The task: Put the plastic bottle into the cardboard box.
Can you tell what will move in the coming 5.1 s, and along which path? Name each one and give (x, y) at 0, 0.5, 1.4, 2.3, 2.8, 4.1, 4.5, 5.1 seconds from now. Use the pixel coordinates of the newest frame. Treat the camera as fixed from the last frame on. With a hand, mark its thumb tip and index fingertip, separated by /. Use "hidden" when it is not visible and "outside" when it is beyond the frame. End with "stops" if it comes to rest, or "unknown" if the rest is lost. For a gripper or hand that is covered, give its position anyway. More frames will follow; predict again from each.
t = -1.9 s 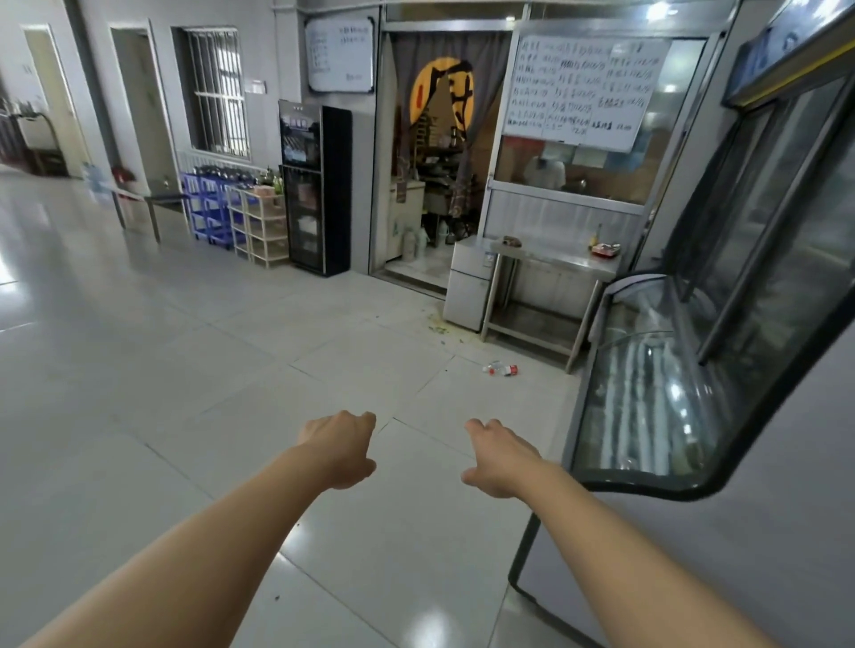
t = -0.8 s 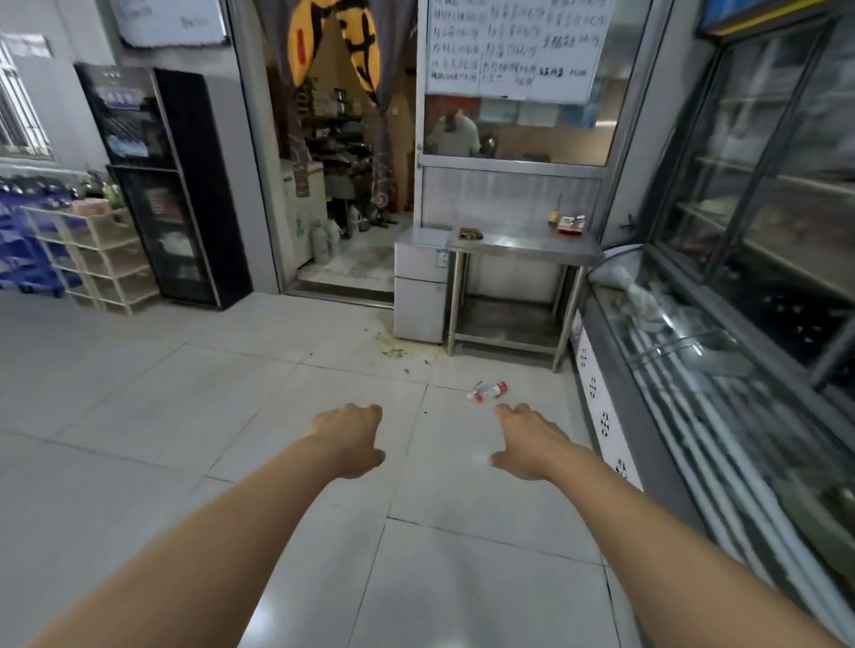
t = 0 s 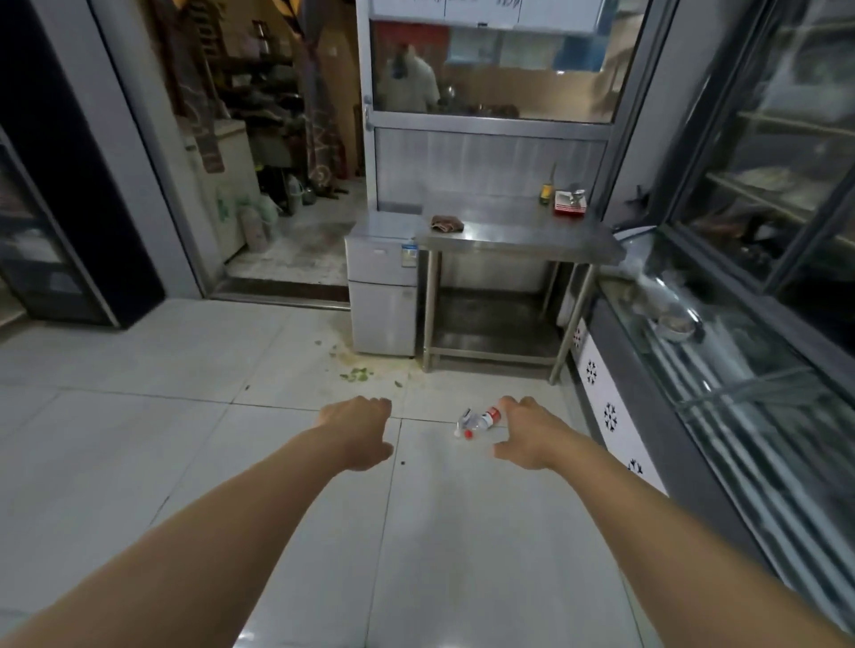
clear plastic bottle with blue label: (464, 421) (464, 421) (464, 421) (468, 422) (466, 424) (528, 273) (551, 264) (594, 343)
clear plastic bottle with red label and cap: (485, 421) (485, 421) (485, 421) (488, 420) (489, 423) (571, 278) (601, 277) (608, 403)
left hand: (393, 437)/(385, 404) (419, 332)/(418, 319) (466, 357)/(464, 350) (472, 421)/(464, 414) (468, 425)/(460, 416) (518, 274)/(519, 261) (532, 263)/(541, 250) (559, 334)/(605, 320)
right hand: (491, 444)/(498, 411) (487, 351)/(502, 334) (497, 372)/(507, 369) (481, 416)/(493, 422) (482, 422)/(494, 426) (567, 284)/(586, 275) (583, 282)/(621, 271) (567, 402)/(628, 410)

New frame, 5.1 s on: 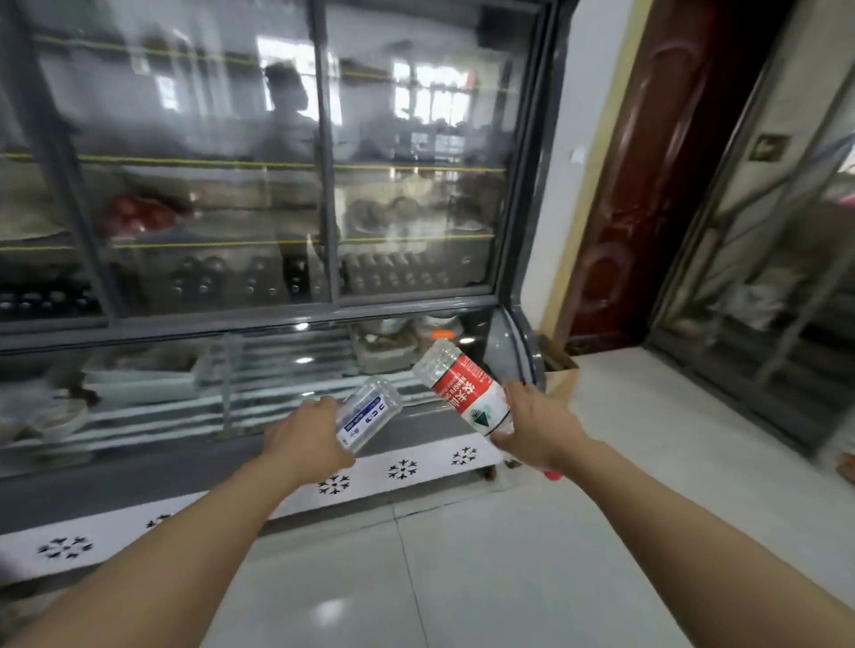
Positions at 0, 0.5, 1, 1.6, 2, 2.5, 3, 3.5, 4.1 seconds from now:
clear plastic bottle with blue label: (361, 420) (639, 412) (729, 371) (754, 306) (731, 283) (689, 262) (655, 247) (627, 260) (585, 278)
clear plastic bottle with red label and cap: (481, 402) (805, 425) outside (849, 316) (813, 282) (757, 253) (709, 233) (647, 239) (586, 260)
left hand: (354, 450)/(338, 402) (644, 438)/(622, 389) (735, 387)/(719, 356) (750, 309)/(742, 297) (739, 289)/(726, 275) (703, 265)/(685, 256) (668, 250)/(653, 240) (643, 259)/(626, 255) (597, 277)/(583, 278)
right hand: (487, 431)/(500, 386) (797, 455)/(805, 415) outside (840, 340)/(852, 323) (808, 300)/(812, 287) (753, 267)/(755, 254) (706, 244)/(705, 235) (652, 244)/(644, 238) (592, 263)/(581, 257)

